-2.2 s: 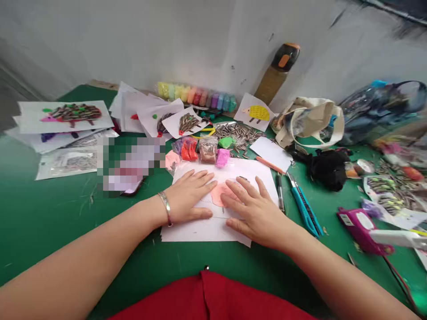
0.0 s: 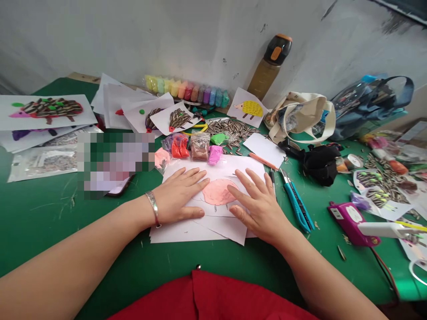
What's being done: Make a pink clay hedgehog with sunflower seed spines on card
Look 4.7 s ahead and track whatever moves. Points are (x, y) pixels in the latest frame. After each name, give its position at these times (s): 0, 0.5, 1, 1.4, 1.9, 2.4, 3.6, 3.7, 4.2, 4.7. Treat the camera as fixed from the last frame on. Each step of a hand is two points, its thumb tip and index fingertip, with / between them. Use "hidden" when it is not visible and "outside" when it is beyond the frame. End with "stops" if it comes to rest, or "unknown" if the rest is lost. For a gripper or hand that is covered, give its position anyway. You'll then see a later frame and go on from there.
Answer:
bag of red clay: (179, 146) (179, 146) (179, 146) (179, 146) (179, 146) (179, 146) (179, 146) (179, 146) (185, 145) (196, 151)
right hand: (230, 208)/(227, 191) (227, 209)/(224, 192) (225, 202)/(223, 185) (226, 192)/(222, 182) (223, 192)/(218, 184) (229, 189)/(225, 176) (227, 197)/(227, 176) (228, 196)/(227, 177) (230, 188)/(229, 189) (230, 187)/(224, 183)

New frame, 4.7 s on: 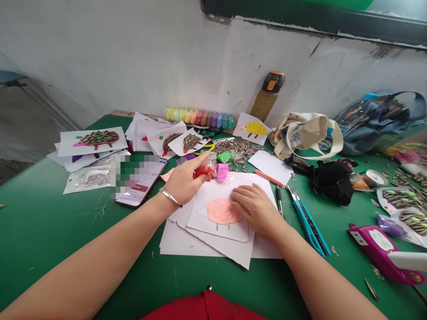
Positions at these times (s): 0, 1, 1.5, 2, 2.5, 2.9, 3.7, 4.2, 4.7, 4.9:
bag of red clay: (204, 169) (193, 172) (192, 172) (193, 169) (189, 174) (189, 171) (188, 163) (187, 166) (188, 165) (194, 169)
bag of brown clay: (210, 162) (210, 162) (206, 165) (205, 163) (216, 152) (237, 158) (234, 160) stops
left hand: (204, 174)/(208, 154) (194, 174)/(193, 160) (191, 173)/(192, 160) (190, 171)/(197, 165) (188, 171)/(195, 168) (190, 172)/(196, 174) (194, 177)/(199, 176) (194, 178)/(199, 181) (194, 180)/(198, 186) (201, 185)/(205, 188)
right hand: (235, 202)/(230, 199) (233, 193)/(224, 189) (215, 178)/(208, 172) (210, 174)/(207, 173) (218, 164)/(216, 163) (241, 166)/(238, 167) (224, 177)/(221, 175) (228, 180)/(219, 173) (226, 180)/(219, 177) (221, 180)/(218, 178)

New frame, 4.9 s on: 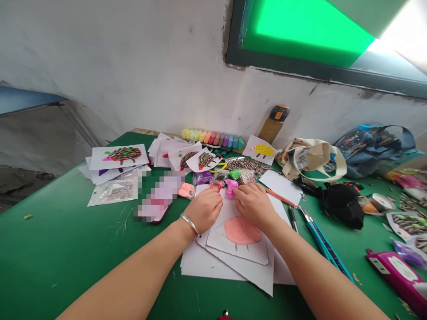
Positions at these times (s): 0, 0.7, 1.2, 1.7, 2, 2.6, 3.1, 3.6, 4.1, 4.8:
bag of red clay: (216, 186) (224, 193) stops
bag of magenta clay: (232, 188) (233, 189) (233, 188) (238, 189) (237, 214) (237, 220) (237, 222) (243, 223) (239, 222) (238, 226)
left hand: (223, 201)/(225, 205) (201, 199)/(200, 201) (212, 198)/(212, 199) (231, 204)/(230, 183) (245, 221)/(246, 218) (243, 217)/(236, 232) (244, 217)/(236, 231) (250, 219)/(247, 227) (248, 213)/(239, 229) (251, 218)/(241, 231)
right hand: (239, 198)/(235, 195) (245, 196)/(240, 195) (242, 198)/(235, 192) (252, 186)/(246, 189) (249, 216)/(243, 216) (249, 223)/(246, 222) (249, 223)/(244, 220) (255, 224)/(252, 229) (251, 225)/(246, 217) (253, 224)/(249, 218)

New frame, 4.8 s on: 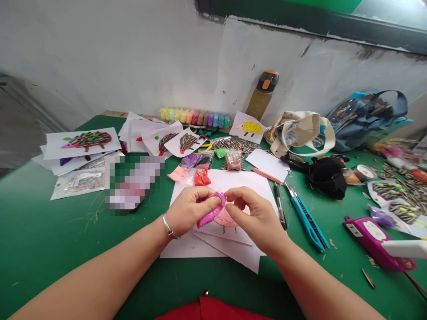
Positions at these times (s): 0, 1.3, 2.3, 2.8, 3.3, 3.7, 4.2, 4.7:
white card with pink clay hedgehog: (225, 217) (225, 217) (228, 216) (228, 208) (221, 209) stops
bag of magenta clay: (211, 209) (203, 198) (182, 176) stops
left hand: (225, 199)/(215, 213) (211, 186)/(198, 202) (223, 215)/(222, 209) (222, 212)/(220, 194) (217, 203)/(218, 191) (209, 192)/(212, 190) (209, 198)/(209, 202) (207, 197)/(204, 206)
right hand: (229, 205)/(225, 199) (235, 202)/(237, 206) (249, 181)/(247, 188) (247, 182)/(245, 189) (244, 184)/(244, 195) (239, 188)/(236, 193) (219, 206)/(216, 211) (216, 207)/(208, 208)

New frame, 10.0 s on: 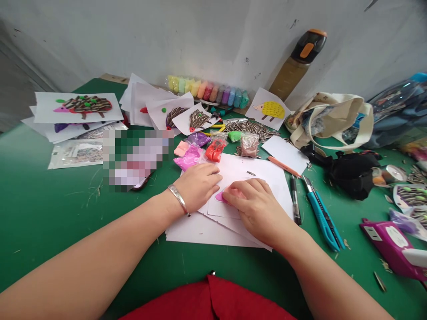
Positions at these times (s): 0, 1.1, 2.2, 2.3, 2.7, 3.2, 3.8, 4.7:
right hand: (238, 201)/(223, 197) (236, 197)/(222, 195) (230, 206)/(216, 200) (235, 202)/(219, 198) (229, 206)/(215, 203) (230, 202)/(215, 199) (238, 205)/(220, 201) (243, 203)/(223, 201)

